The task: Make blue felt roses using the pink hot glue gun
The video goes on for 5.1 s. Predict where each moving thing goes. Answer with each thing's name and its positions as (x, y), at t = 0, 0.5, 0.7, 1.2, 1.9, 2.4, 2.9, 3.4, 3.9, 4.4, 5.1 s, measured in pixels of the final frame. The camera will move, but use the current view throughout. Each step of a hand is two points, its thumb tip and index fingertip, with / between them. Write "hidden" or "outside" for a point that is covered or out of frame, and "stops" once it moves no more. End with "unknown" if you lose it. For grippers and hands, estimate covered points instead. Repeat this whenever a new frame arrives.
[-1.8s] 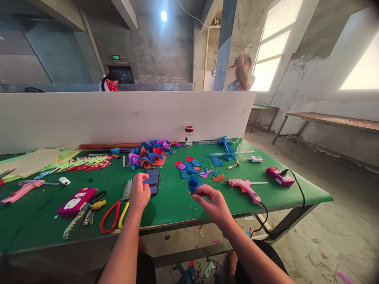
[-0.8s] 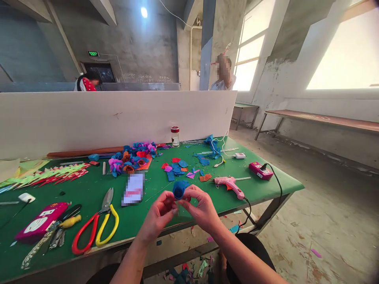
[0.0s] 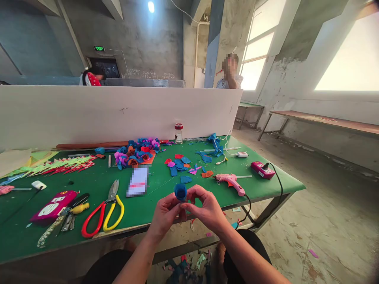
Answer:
blue felt rose on wire stem: (181, 192) (185, 201) (186, 196) (182, 194) (172, 182) (166, 178) (170, 179) (170, 177) (156, 175) (170, 171) (182, 171)
blue felt petal: hidden hidden hidden hidden hidden hidden hidden (187, 168) (188, 172) (187, 182) (196, 187)
left hand: (186, 203)/(186, 205) (188, 206)/(189, 210) (189, 206)/(188, 210) (189, 205)/(188, 212) (181, 197)/(178, 198) (169, 191)/(169, 193) (171, 191)/(170, 193) (170, 190)/(170, 192) (173, 189)/(171, 188) (185, 184)/(180, 187) (193, 187)/(189, 188)
right hand: (181, 204)/(185, 200) (186, 207)/(188, 206) (186, 208)/(189, 203) (187, 205)/(187, 204) (206, 186)/(206, 190) (191, 175)/(189, 177) (185, 178)/(185, 176) (187, 173)/(187, 174) (187, 175)/(191, 175) (190, 189)/(193, 186) (201, 189)/(204, 192)

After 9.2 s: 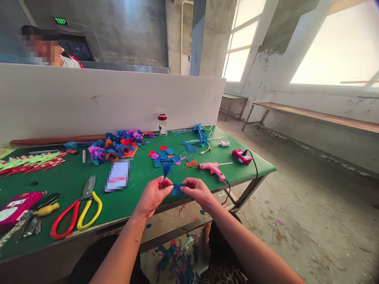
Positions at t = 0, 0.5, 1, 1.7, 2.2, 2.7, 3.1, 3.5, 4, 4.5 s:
pink hot glue gun: (212, 168) (213, 166) (219, 161) (202, 183) (192, 187) (192, 187) (191, 187) (191, 187) (191, 187) hidden
right hand: (180, 188)/(183, 188) (215, 169)/(217, 170) (222, 170)/(222, 172) (201, 190)/(198, 192) (192, 194)/(193, 200) (192, 194)/(195, 200) (191, 194)/(193, 199) (191, 193)/(186, 195) (191, 193)/(186, 194) unknown

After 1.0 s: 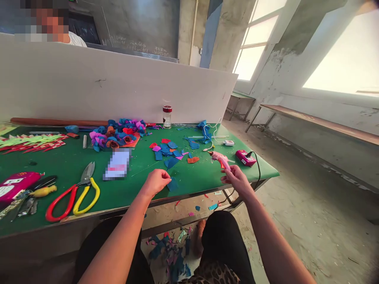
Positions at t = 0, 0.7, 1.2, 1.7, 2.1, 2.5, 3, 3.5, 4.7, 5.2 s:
pink hot glue gun: (221, 159) (201, 181) (190, 184) (189, 184) (189, 184) (189, 184) (189, 183) hidden (192, 181) (190, 183)
right hand: (224, 169)/(223, 171) (201, 188)/(197, 189) (192, 191)/(191, 197) (191, 191)/(194, 196) (190, 191)/(191, 195) (190, 190)/(185, 191) (190, 190)/(185, 190) unknown

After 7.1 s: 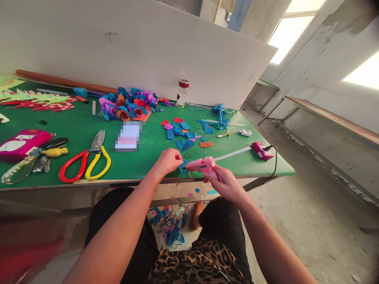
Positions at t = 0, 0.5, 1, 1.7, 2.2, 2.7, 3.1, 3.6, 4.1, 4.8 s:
blue felt rose on wire stem: (188, 144) (187, 144) (187, 145) (183, 141) (181, 140) (180, 138) (180, 138) (182, 143) (184, 138) (186, 144)
blue felt petal: (183, 166) (183, 166) (184, 164) (185, 163) (185, 163) (183, 161) (182, 163) (182, 168) (207, 145) (208, 139)
pink hot glue gun: (204, 166) (203, 166) (210, 164) (215, 161) (217, 161) (233, 151) (230, 152) (235, 154) stops
left hand: (180, 162)/(181, 164) (180, 162)/(182, 164) (180, 162)/(181, 164) (187, 160)/(181, 158) (187, 160)/(180, 159) (183, 157)/(178, 156) (183, 157)/(177, 158) (186, 162)/(181, 163) (180, 148)/(181, 152) (184, 153)/(186, 158)
right hand: (205, 173)/(205, 180) (204, 174)/(199, 173) (210, 169)/(207, 174) (217, 164)/(216, 170) (216, 168)/(216, 168) (236, 152)/(230, 159) (231, 151)/(234, 154) (187, 166)/(185, 169) (213, 147)/(209, 153) (216, 142)/(209, 145)

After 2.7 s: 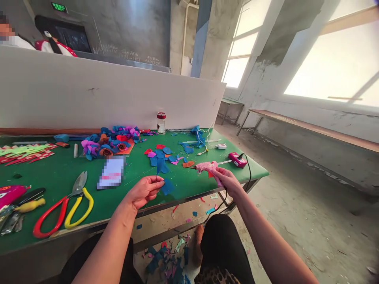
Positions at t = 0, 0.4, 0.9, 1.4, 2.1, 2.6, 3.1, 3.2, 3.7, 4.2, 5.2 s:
blue felt rose on wire stem: (162, 166) (161, 167) (164, 170) (164, 166) (166, 171) (165, 167) (164, 168) (163, 168) (168, 168) stops
blue felt petal: (168, 187) (166, 189) (168, 194) (185, 168) (182, 164) (178, 165) (176, 166) (176, 165) (174, 164) (173, 166) hidden
left hand: (166, 183)/(163, 183) (166, 183)/(162, 185) (170, 187)/(166, 189) (162, 176)/(164, 179) (165, 179)/(168, 183) (168, 181)/(170, 187) (169, 181)/(171, 185) (169, 181)/(171, 186) (171, 182)/(174, 184) stops
right hand: (212, 168)/(211, 175) (210, 168)/(215, 170) (172, 190)/(171, 194) (190, 169)/(188, 174) (188, 165)/(184, 169) (184, 167)/(180, 173) (183, 168)/(179, 174) (182, 168)/(179, 173) (179, 169)/(175, 174) (178, 169)/(174, 174) (177, 170)/(173, 176)

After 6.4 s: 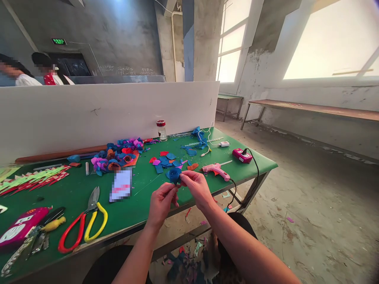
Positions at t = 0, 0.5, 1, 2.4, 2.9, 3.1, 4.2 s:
blue felt rose on wire stem: (174, 174) (172, 174) (173, 172) (169, 177) (170, 177) (168, 176) (163, 174)
left hand: (178, 188)/(180, 192) (177, 187)/(180, 189) (170, 184)/(172, 183) (170, 187)/(171, 186) (172, 187)/(170, 188) (172, 186)/(171, 187) (171, 185)/(168, 184)
right hand: (180, 174)/(176, 177) (174, 185)/(175, 182) (176, 185)/(176, 185) (172, 189)/(173, 190) (173, 188)/(177, 187) (173, 186)/(173, 182) (227, 165)/(225, 165)

